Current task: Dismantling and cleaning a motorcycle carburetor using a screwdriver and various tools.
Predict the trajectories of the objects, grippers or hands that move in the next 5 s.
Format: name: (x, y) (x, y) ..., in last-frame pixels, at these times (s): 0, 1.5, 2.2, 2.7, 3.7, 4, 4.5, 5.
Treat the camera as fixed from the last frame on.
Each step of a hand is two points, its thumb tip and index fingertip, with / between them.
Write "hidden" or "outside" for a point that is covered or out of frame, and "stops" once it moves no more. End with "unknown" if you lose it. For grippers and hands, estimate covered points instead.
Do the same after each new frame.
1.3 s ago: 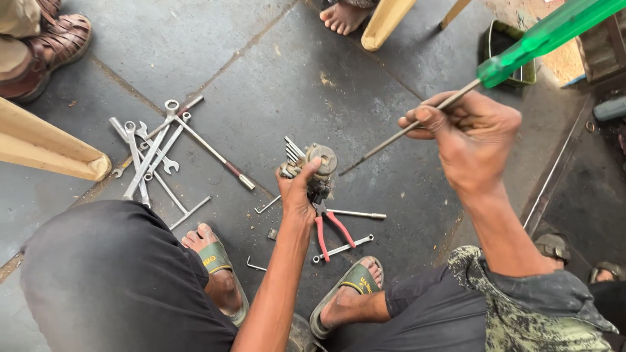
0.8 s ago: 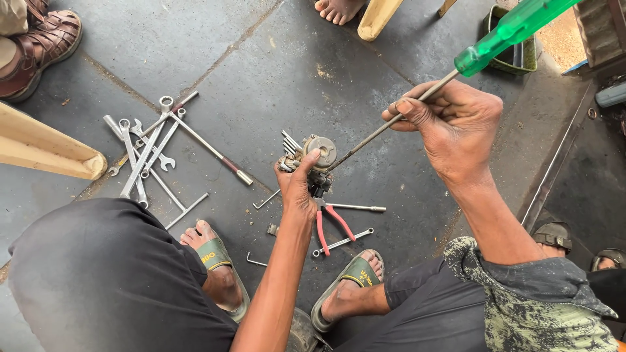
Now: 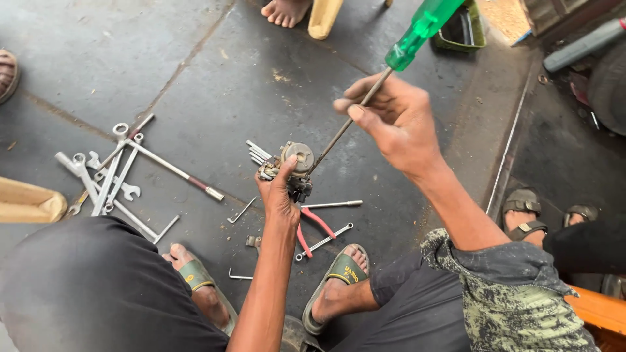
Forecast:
metal carburetor: (292, 171) (307, 172) (307, 170) (299, 165) (308, 180) (311, 180) (308, 186) (328, 195)
long green-handled screwdriver: (381, 80) (415, 100) (448, 80) (306, 140) (320, 168) (310, 168) (368, 99) (459, 123)
left hand: (294, 158)/(272, 161) (311, 164)/(286, 158) (311, 163)/(285, 157) (256, 162)/(271, 158) (289, 153)/(299, 156) (287, 157)/(298, 151) (294, 155)/(302, 165) (317, 164)/(316, 175)
right hand: (350, 109)/(352, 94) (369, 137)/(365, 128) (386, 116)/(386, 113) (297, 177)/(324, 154) (314, 195)/(299, 165) (312, 197)/(305, 169) (353, 102)/(351, 115) outside/(606, 96)

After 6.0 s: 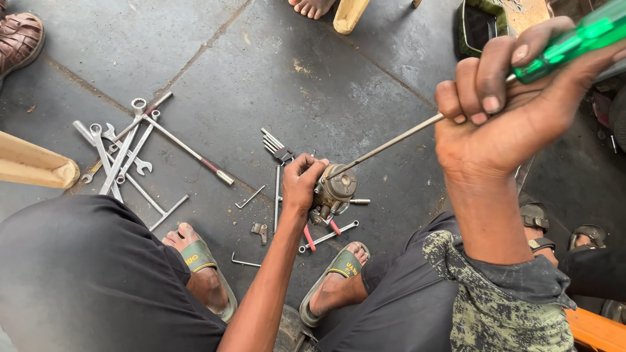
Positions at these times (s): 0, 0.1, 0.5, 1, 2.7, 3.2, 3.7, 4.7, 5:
metal carburetor: (334, 193) (333, 193) (335, 193) (337, 199) (343, 206) (344, 207) (344, 203) (319, 193) (318, 194)
long green-handled screwdriver: (460, 109) (456, 108) (456, 110) (476, 99) (499, 108) hidden hidden (497, 126) (495, 128)
left hand: (324, 161)/(323, 172) (324, 161)/(321, 172) (324, 162)/(323, 172) (330, 169)/(329, 178) (339, 174)/(336, 183) (338, 176)/(334, 185) (331, 172)/(327, 179) (305, 165)/(309, 175) (305, 167)/(308, 178)
right hand: (610, 69)/(521, 70) (606, 71)/(517, 70) (610, 74)/(523, 65) outside/(523, 57) outside/(585, 73) unknown

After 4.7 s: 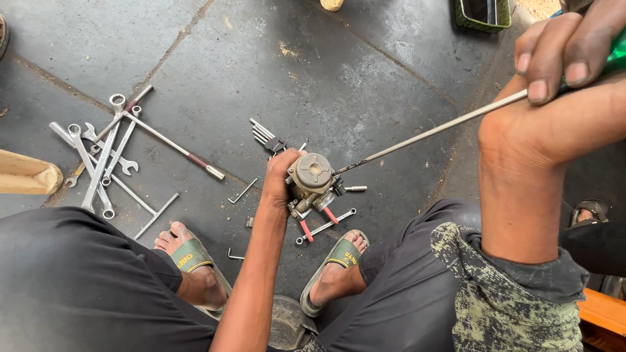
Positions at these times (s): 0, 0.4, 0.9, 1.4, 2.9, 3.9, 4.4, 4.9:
metal carburetor: (312, 181) (311, 183) (316, 190) (334, 196) (310, 163) (286, 144) (276, 147) (239, 140)
long green-handled screwdriver: (499, 105) (496, 106) (489, 85) (470, 95) (465, 24) (293, 189) (314, 198) (434, 113)
left hand: (297, 153)/(301, 163) (296, 155)/(300, 166) (305, 161)/(310, 169) (324, 170)/(324, 180) (282, 141)/(288, 145) (244, 137)/(290, 134) (257, 138)/(281, 126) (221, 137)/(242, 129)
right hand: outside/(560, 91) outside/(545, 83) outside/(557, 54) (602, 18)/(516, 56) (436, 29)/(426, 46) (296, 184)/(298, 163) (297, 190)/(317, 179) (406, 109)/(402, 122)

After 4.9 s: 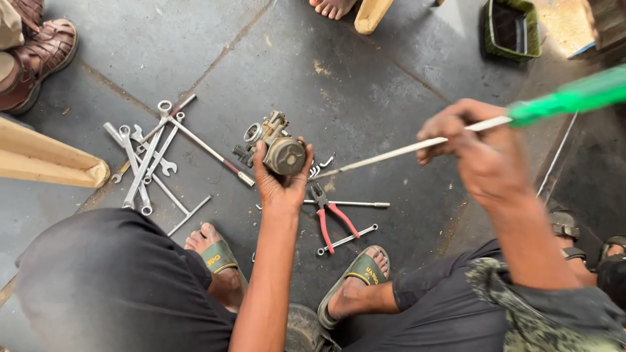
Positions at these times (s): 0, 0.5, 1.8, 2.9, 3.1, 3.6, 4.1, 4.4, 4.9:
metal carburetor: (275, 147) (283, 147) (279, 130) (283, 130) (285, 133) (289, 138) (291, 136) (288, 128) (285, 128)
long green-handled screwdriver: (469, 129) (451, 212) (440, 230) (438, 238) (446, 218) (444, 230) (425, 239) (406, 240) (407, 238)
left hand: (260, 143)/(278, 137) (276, 142)/(281, 136) (263, 128)/(286, 120) (280, 129)/(289, 122) (285, 131)/(292, 127) (293, 136)/(296, 133) (295, 133)/(297, 132) (293, 130)/(296, 129) (289, 126)/(290, 124)
right hand: (441, 124)/(437, 136) (441, 216)/(415, 190) (489, 244)/(460, 228) (463, 261)/(467, 248) (487, 246)/(509, 224) (499, 285)/(505, 249) (483, 294)/(466, 266) (459, 298)/(445, 266) (445, 292)/(444, 252)

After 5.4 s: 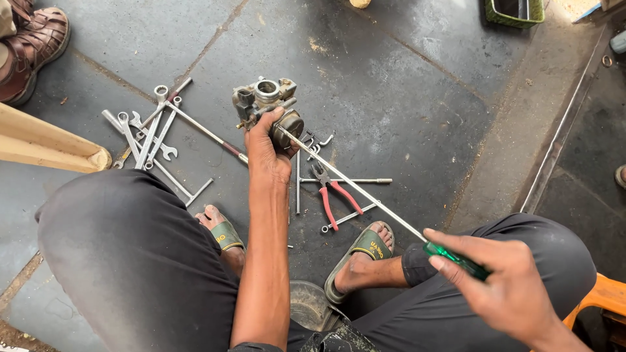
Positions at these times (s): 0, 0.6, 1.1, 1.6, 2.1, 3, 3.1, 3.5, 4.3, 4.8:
metal carburetor: (271, 113) (266, 127) (317, 133) (312, 111) (287, 129) (256, 135) (254, 131) stops
long green-handled screwdriver: (396, 217) (420, 137) (326, 84) (337, 62) (323, 89) (324, 190) (338, 199) (399, 199) (385, 195) (389, 196)
left hand: (276, 109)/(274, 108) (262, 118)/(272, 123) (296, 123)/(324, 127) (274, 129)/(301, 119) (256, 141)/(277, 120) (224, 136)/(246, 127) (220, 139)/(239, 126) (235, 128)/(251, 119) (243, 125)/(250, 122) (242, 124)/(248, 121)
right hand: (433, 262)/(426, 231) (471, 150)/(455, 130) (320, 168)/(346, 115) (324, 117)/(351, 96) (305, 135)/(324, 127) (364, 220)/(357, 199) (381, 229)/(368, 205) (448, 234)/(428, 202) (436, 229)/(414, 200) (435, 221)/(430, 198)

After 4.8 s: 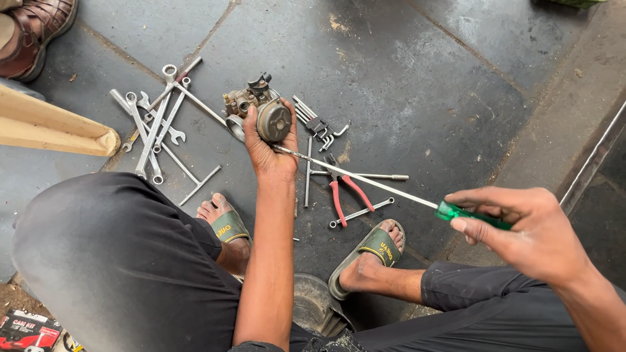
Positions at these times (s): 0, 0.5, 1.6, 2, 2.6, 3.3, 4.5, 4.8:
metal carburetor: (260, 112) (257, 113) (257, 114) (259, 114) (255, 104) (265, 108) (287, 121) (297, 124)
long green-handled screwdriver: (405, 195) (396, 200) (399, 195) (396, 198) (376, 215) (384, 206) (362, 159) (362, 159)
left hand: (252, 107)/(259, 103) (239, 109)/(255, 103) (241, 111)/(254, 104) (249, 108)/(257, 104) (253, 102)/(255, 97) (266, 100)/(262, 97) (272, 117)/(289, 114) (283, 117)/(301, 114)
right hand: (454, 227)/(450, 201) (442, 231)/(439, 214) (446, 229)/(442, 207) (438, 231)/(435, 210) (418, 242)/(402, 226) (418, 230)/(399, 226) (301, 200)/(309, 201) (302, 199)/(310, 198)

